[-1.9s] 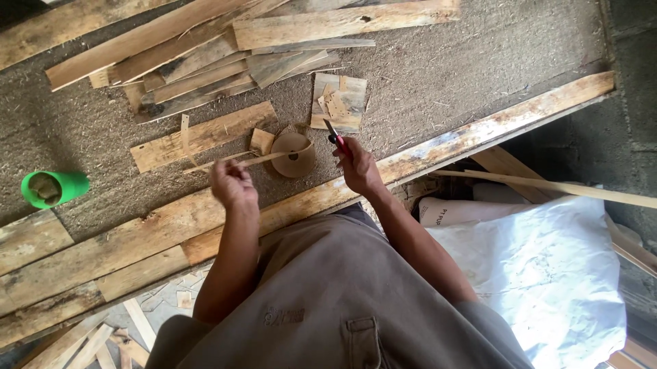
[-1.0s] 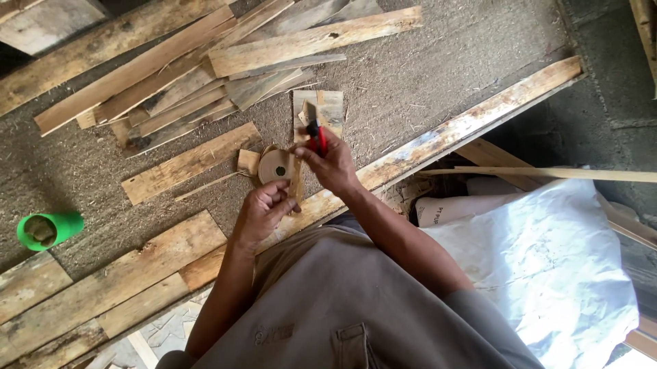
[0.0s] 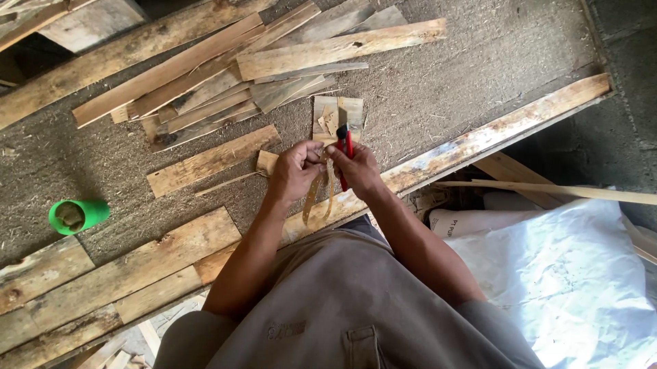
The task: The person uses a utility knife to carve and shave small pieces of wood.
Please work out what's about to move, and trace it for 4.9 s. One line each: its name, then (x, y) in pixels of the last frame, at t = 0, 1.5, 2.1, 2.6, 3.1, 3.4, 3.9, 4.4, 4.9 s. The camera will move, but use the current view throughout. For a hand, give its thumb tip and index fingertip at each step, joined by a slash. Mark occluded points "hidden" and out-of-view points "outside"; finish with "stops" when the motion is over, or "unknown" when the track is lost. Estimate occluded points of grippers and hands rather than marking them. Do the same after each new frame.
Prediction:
red utility knife: (344, 141) (342, 143) (339, 144) (352, 154) (352, 151) (351, 146) (343, 145) (341, 144) (347, 153)
brown paper tape strip: (313, 195) (324, 173) (324, 177) (323, 182) (324, 181) (318, 173) (312, 168) (322, 173) (326, 182)
left hand: (323, 167)/(323, 151) (324, 139)/(332, 124) (328, 138)/(337, 125) (323, 136)/(323, 127) (327, 137)/(325, 136) (322, 141)/(323, 123) (321, 141)/(328, 126) (325, 140)/(333, 127) (327, 138)/(335, 123)
right hand: (330, 150)/(327, 155) (354, 146)/(345, 139) (354, 145)/(347, 139) (366, 157)/(360, 155) (362, 155)/(359, 157) (360, 150)/(356, 145) (351, 150)/(346, 141) (355, 147)/(346, 139) (359, 153)/(355, 152)

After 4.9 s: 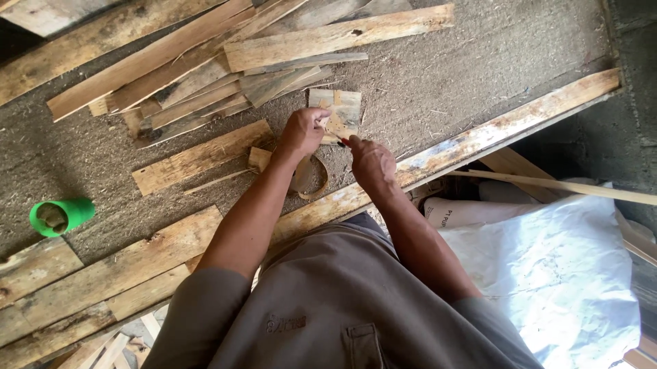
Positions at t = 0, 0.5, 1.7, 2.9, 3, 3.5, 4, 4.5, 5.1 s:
brown paper tape strip: (322, 172) (323, 174) (315, 166) (321, 171) (322, 174) (320, 172) (309, 156) (310, 161) (309, 163)
left hand: (323, 126)/(331, 110) (321, 126)/(320, 125) (317, 132)/(322, 117) (320, 133)/(327, 112) (318, 130)/(325, 113) (321, 123)/(322, 120) (312, 127)/(311, 116) (316, 132)/(318, 112) (323, 132)/(328, 121)
right hand: (356, 142)/(352, 141) (363, 146)/(358, 142) (346, 143)/(342, 132) (349, 144)/(346, 140) (354, 147)/(347, 143) (363, 147)/(357, 143) (359, 144)/(357, 141) (351, 144)/(347, 136) (348, 143)/(344, 133)

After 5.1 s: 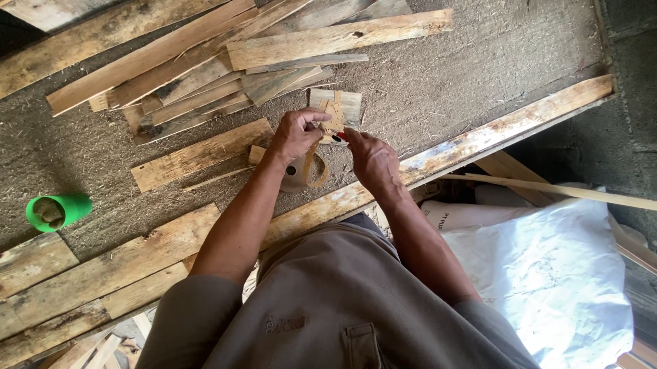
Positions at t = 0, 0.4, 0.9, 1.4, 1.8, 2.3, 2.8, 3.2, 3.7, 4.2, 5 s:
red utility knife: (340, 136) (339, 137) (335, 139) (347, 144) (352, 142) (357, 137) (355, 137) (350, 132) (347, 132) (345, 131) (351, 146)
brown paper tape strip: (310, 161) (309, 162) (308, 168) (307, 167) (308, 163) (314, 152) (325, 155) (317, 156) (315, 160) (320, 160) (315, 165)
right hand: (349, 141)/(345, 132) (353, 141)/(344, 131) (348, 142)/(347, 137) (362, 147)/(356, 142) (369, 144)/(357, 138) (373, 141)/(361, 133) (368, 142)/(360, 133) (361, 135)/(351, 126) (365, 134)/(350, 124) (355, 135)/(347, 126) (368, 148)/(359, 140)

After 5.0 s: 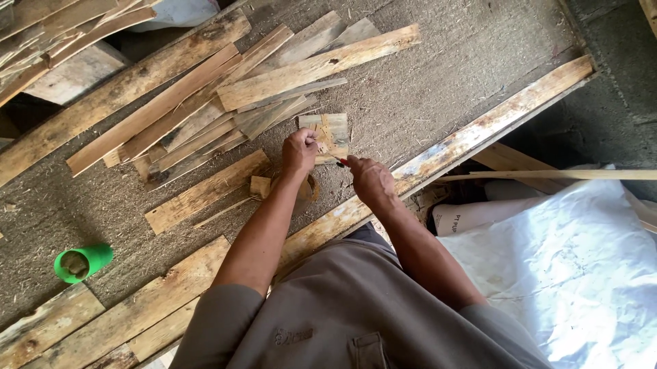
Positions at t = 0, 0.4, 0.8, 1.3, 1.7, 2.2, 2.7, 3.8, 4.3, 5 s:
red utility knife: (343, 162) (343, 157) (336, 155) (328, 152) (328, 151) (328, 150) (338, 159) (332, 155) stops
brown paper tape strip: (312, 184) (311, 176) (309, 173) (309, 172) (307, 174) (307, 177) (308, 182) (309, 173) (309, 174) (308, 179)
right hand: (359, 163)/(350, 156) (359, 160)/(355, 149) (348, 158)/(338, 149) (339, 154)/(331, 146) (339, 154)/(330, 145) (343, 150)/(331, 143) (355, 160)/(347, 155) (344, 158)/(337, 148) (341, 156)/(332, 149) (343, 157)/(340, 151)

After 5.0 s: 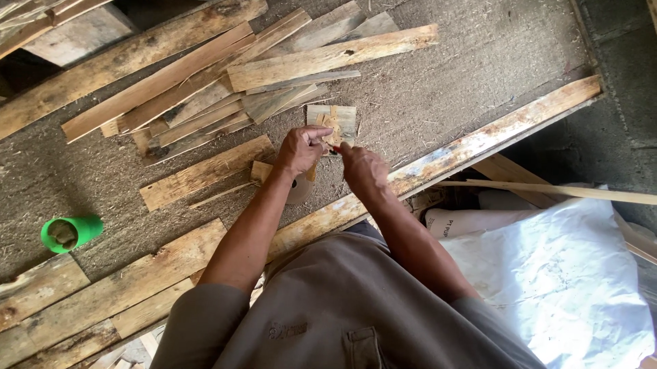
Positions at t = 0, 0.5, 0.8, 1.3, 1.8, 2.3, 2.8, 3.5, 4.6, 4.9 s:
red utility knife: (336, 150) (346, 157) (349, 155) (346, 148) (339, 150) (338, 151) (339, 155) (351, 159) (351, 157) (352, 153)
brown paper tape strip: (311, 171) (316, 170) (318, 167) (315, 160) (316, 163) (314, 166) (316, 167) (316, 163) (315, 160) (322, 153)
left hand: (322, 147)/(330, 134) (323, 138)/(328, 130) (323, 141)/(321, 139) (318, 142)/(316, 132) (321, 144)/(332, 129) (321, 145)/(332, 132) (323, 144)/(336, 130) (319, 139)/(318, 131) (324, 134)/(323, 124) (320, 139)/(322, 135)
right hand: (348, 151)/(345, 145) (362, 159)/(357, 153) (364, 159)/(355, 156) (354, 152)/(351, 148) (348, 153)/(344, 146) (347, 153)/(340, 144) (354, 157)/(350, 153) (364, 159)/(354, 154) (360, 159)/(357, 159) (362, 158)/(359, 155)

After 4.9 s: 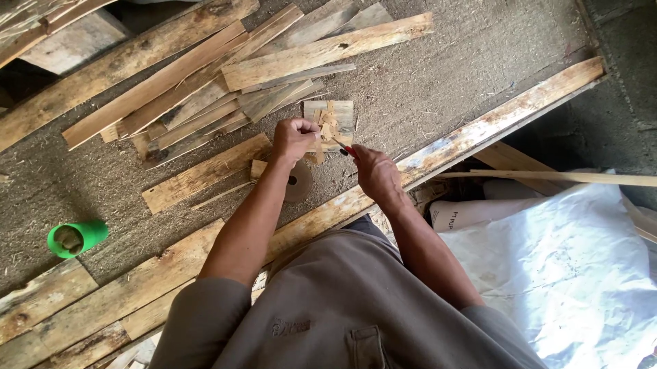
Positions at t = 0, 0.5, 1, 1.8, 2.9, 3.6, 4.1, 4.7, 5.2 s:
red utility knife: (347, 150) (337, 146) (334, 146) (335, 146) (344, 157) (346, 151) (344, 148) (342, 144) (339, 143)
brown paper tape strip: (317, 151) (312, 149) (310, 154) (312, 158) (317, 147) (297, 134) (280, 150) (315, 140) (326, 135)
left hand: (315, 136)/(316, 132) (311, 138)/(314, 125) (314, 137)/(318, 128) (319, 146)/(328, 130) (321, 133)/(325, 116) (293, 125)/(291, 120) (291, 125)/(290, 123) (315, 134)/(319, 130) (326, 137)/(335, 124)
right hand: (357, 154)/(354, 151) (347, 150)/(342, 143) (344, 151)/(340, 143) (346, 152)/(341, 142) (362, 160)/(352, 150) (355, 154)/(352, 152) (354, 154)/(350, 146) (349, 149)/(344, 140) (349, 146)/(342, 139)

